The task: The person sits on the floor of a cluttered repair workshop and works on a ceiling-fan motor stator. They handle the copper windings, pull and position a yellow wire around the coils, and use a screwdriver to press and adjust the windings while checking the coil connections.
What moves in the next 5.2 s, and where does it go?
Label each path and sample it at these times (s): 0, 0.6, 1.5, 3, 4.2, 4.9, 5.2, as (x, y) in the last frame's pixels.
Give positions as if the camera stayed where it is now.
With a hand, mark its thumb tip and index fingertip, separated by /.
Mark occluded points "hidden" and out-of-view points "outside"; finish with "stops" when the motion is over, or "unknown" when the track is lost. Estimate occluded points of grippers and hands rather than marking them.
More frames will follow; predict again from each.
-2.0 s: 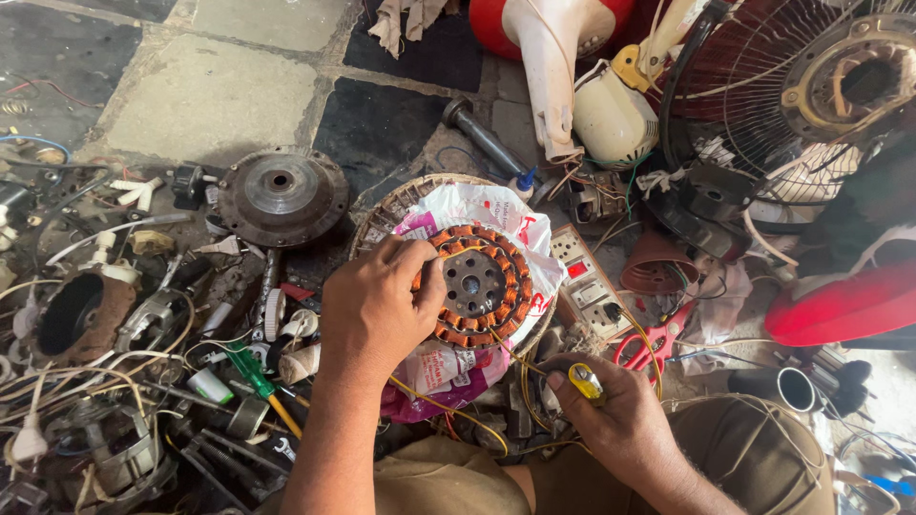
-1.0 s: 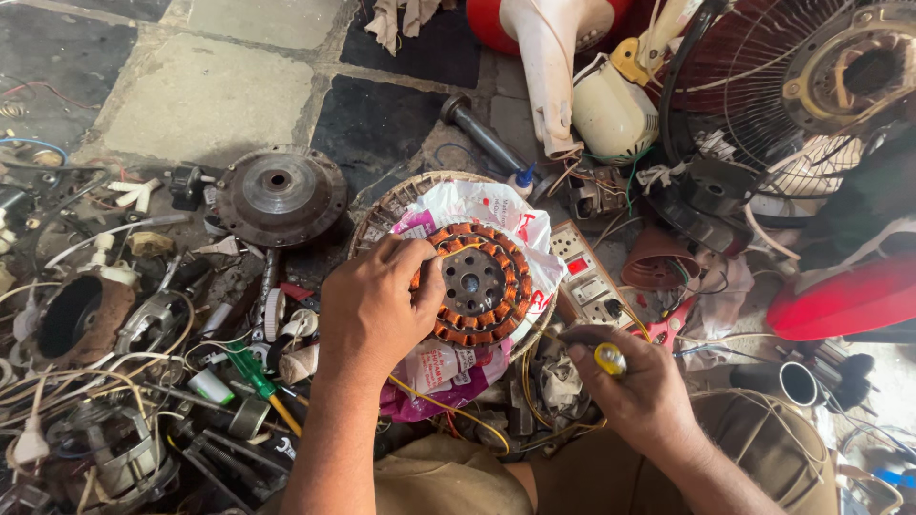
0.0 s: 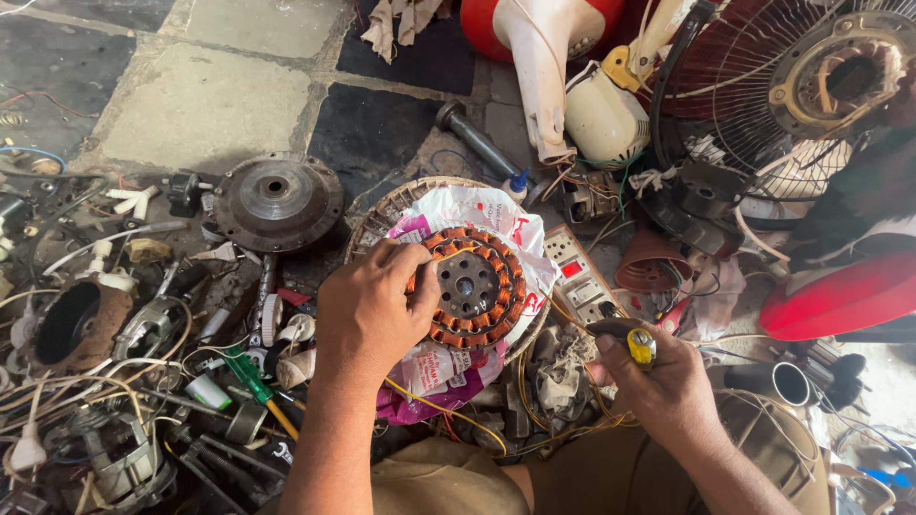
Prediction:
yellow-handled screwdriver: (641, 346) (575, 392) (610, 275) (630, 296) (561, 243) stops
yellow wire lead: (419, 399) (456, 259) (415, 389) (433, 392) (437, 379) stops
yellow wire lead: (572, 320) (499, 299) (425, 382) (441, 387) (444, 371) stops
left hand: (430, 263)/(422, 261) (453, 293)/(457, 291) (339, 283)/(340, 292) (373, 279)/(372, 286) (377, 274)/(376, 279) stops
right hand: (605, 342)/(597, 332) (537, 360)/(532, 332) (576, 271)/(566, 270) (572, 287)/(567, 282) (512, 282)/(524, 274) stops

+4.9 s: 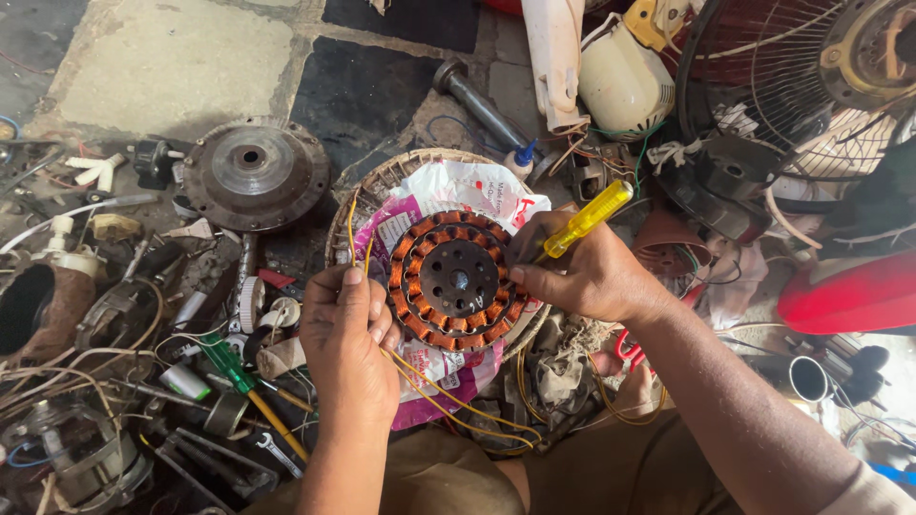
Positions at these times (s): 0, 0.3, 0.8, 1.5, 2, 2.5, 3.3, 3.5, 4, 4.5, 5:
yellow-handled screwdriver: (572, 230) (571, 234) (568, 230) (568, 226) (570, 233) (569, 226) (570, 230) (630, 214) (522, 482) (721, 300) (704, 292)
yellow wire lead: (426, 396) (428, 402) (429, 405) (428, 400) (427, 401) (429, 401) (429, 403) (424, 405) (411, 385) (460, 396) (506, 372)
yellow wire lead: (434, 385) (435, 391) (438, 393) (436, 390) (436, 392) (439, 392) (439, 395) (435, 396) (447, 406) (644, 243) (615, 268)
left hand: (353, 272)/(353, 277) (355, 274)/(354, 278) (354, 274)/(354, 279) (355, 273)/(355, 278) (355, 274)/(355, 279) (358, 273)/(355, 278) (355, 275)/(354, 282) (343, 282)/(343, 286) (440, 435)/(437, 414) (443, 422)/(441, 403) (498, 391)/(494, 378)
right hand: (514, 279)/(525, 269) (513, 282)/(521, 272) (513, 278)/(517, 267) (515, 280)/(518, 269) (513, 281)/(520, 271) (513, 277)/(521, 267) (511, 282)/(525, 271) (578, 261)/(572, 243) (474, 498)/(484, 461) (669, 291)/(657, 264) (653, 294)/(634, 286)

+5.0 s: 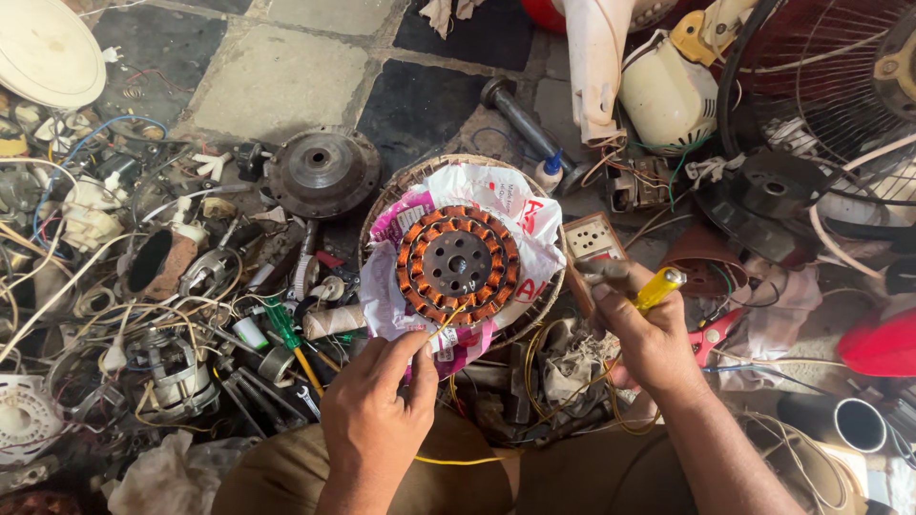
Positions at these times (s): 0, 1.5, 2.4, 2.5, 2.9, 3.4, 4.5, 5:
yellow-handled screwdriver: (654, 292) (625, 290) (601, 220) stops
yellow wire lead: (435, 332) (434, 328) (432, 324) (431, 324) (450, 327) (434, 314) (460, 325) (457, 334)
yellow wire lead: (572, 263) (546, 290) (539, 250) stops
left hand: (427, 347)/(422, 334) (423, 346)/(417, 331) (420, 342)/(413, 327) (418, 342)/(412, 327) (431, 344)/(426, 331) (423, 330)/(417, 316) (444, 344)/(441, 331) (442, 349)/(442, 335)
right hand: (604, 290)/(590, 282) (583, 300)/(577, 306) (569, 242)/(563, 255) (569, 242)/(560, 245) (567, 244)/(559, 250) (567, 246)/(564, 259) (569, 248)/(561, 246) (568, 246)/(559, 250)

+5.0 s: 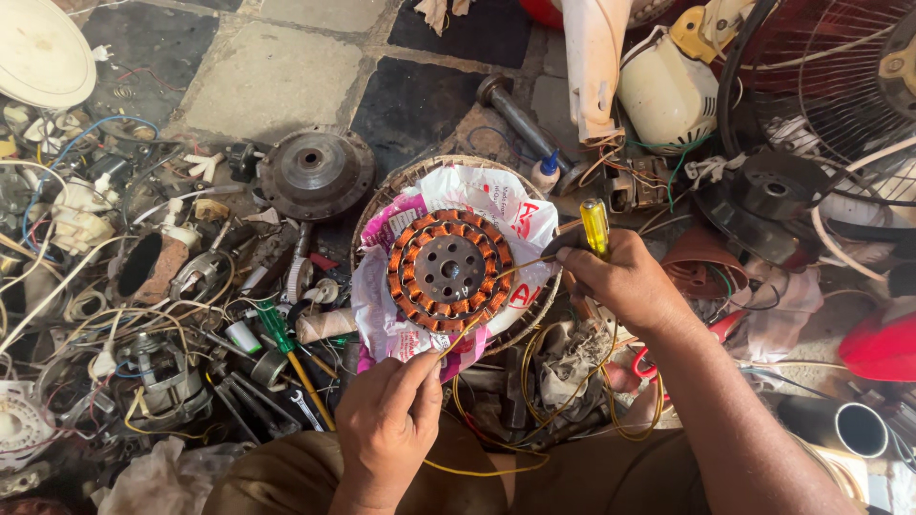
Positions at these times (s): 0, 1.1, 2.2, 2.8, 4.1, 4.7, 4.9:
yellow-handled screwdriver: (595, 232) (596, 233) (655, 221) (485, 490) (523, 297) (532, 297) (533, 301)
yellow wire lead: (448, 348) (451, 351) (453, 467) (429, 362) (373, 341) stops
yellow wire lead: (531, 262) (533, 266) (575, 231) (443, 388) (379, 341) stops
left hand: (432, 364)/(432, 349) (436, 369)/(432, 354) (409, 364)/(396, 355) (429, 397)/(448, 387) (323, 247)/(332, 253) stops
right hand: (563, 255)/(554, 258) (563, 256)/(554, 258) (595, 233)/(599, 238) (462, 434)/(465, 424) (474, 274)/(482, 266) (477, 275)/(483, 266) (480, 275)/(490, 267)

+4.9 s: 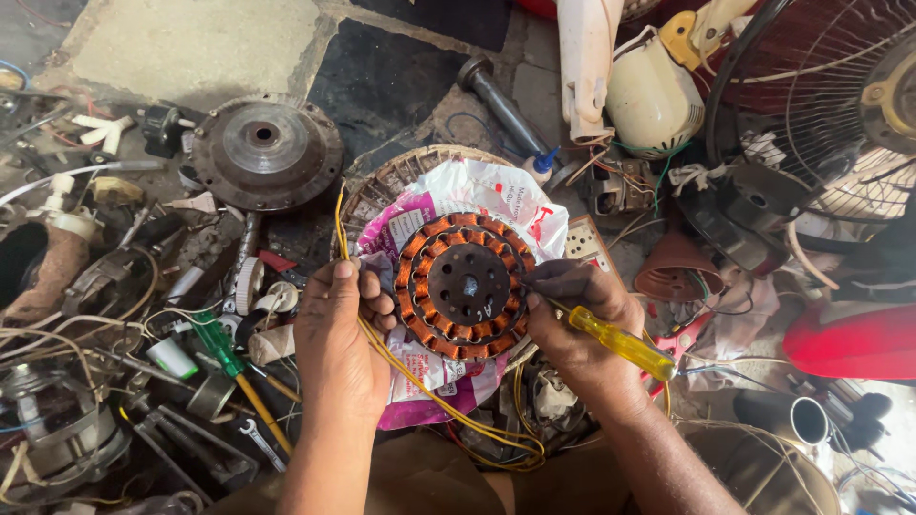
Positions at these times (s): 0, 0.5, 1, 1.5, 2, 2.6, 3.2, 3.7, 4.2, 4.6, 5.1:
yellow-handled screwdriver: (601, 332) (607, 328) (608, 327) (606, 330) (605, 324) outside (758, 488) (728, 311) (677, 314) (672, 317) (663, 327)
yellow wire lead: (408, 376) (417, 377) (415, 375) (417, 377) (416, 373) (412, 387) (441, 397) (512, 407) (500, 410) stops
yellow wire lead: (415, 378) (424, 379) (423, 376) (424, 378) (423, 375) (499, 450) (689, 376) (640, 291) (586, 302) stops
left hand: (344, 265)/(354, 271) (352, 264)/(359, 269) (353, 263)/(360, 268) (352, 265)/(360, 270) (353, 263)/(360, 268) (436, 449)/(439, 422) (440, 452)/(438, 434) (496, 426)/(487, 410) (484, 427)/(474, 414) (485, 430)/(475, 416) (479, 437)/(470, 424)
right hand: (533, 299)/(547, 291) (537, 297)/(549, 293) (538, 297)/(548, 291) (537, 299)/(548, 292) (539, 295)/(547, 288) outside/(480, 483) (703, 422)/(685, 405) (670, 297)/(656, 301) (626, 308)/(634, 334) (626, 308)/(622, 319) (624, 315)/(612, 308)

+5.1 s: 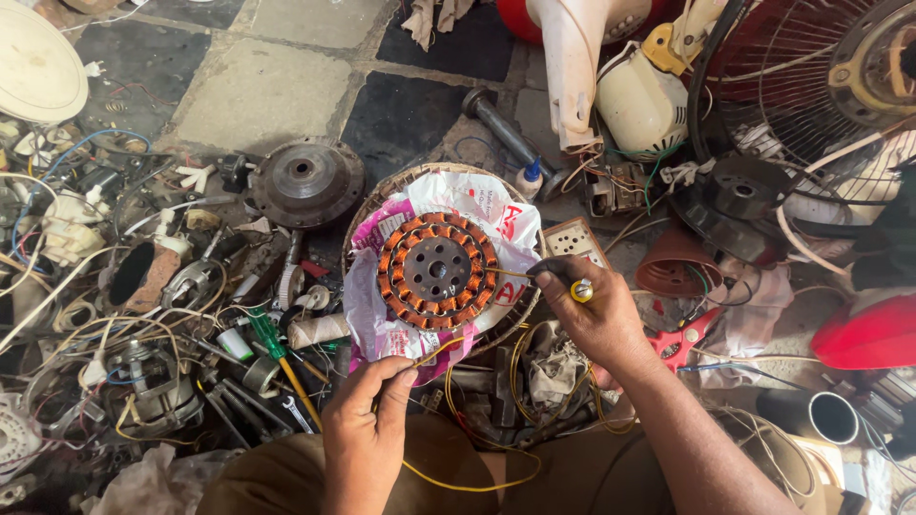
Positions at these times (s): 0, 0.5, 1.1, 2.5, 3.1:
yellow wire lead: (426, 358) (408, 332) (412, 330) (425, 367) (403, 338)
left hand: (408, 372)/(403, 362) (392, 355)/(385, 344) (393, 354)/(386, 342) (401, 385)/(396, 372) (389, 356)/(384, 347)

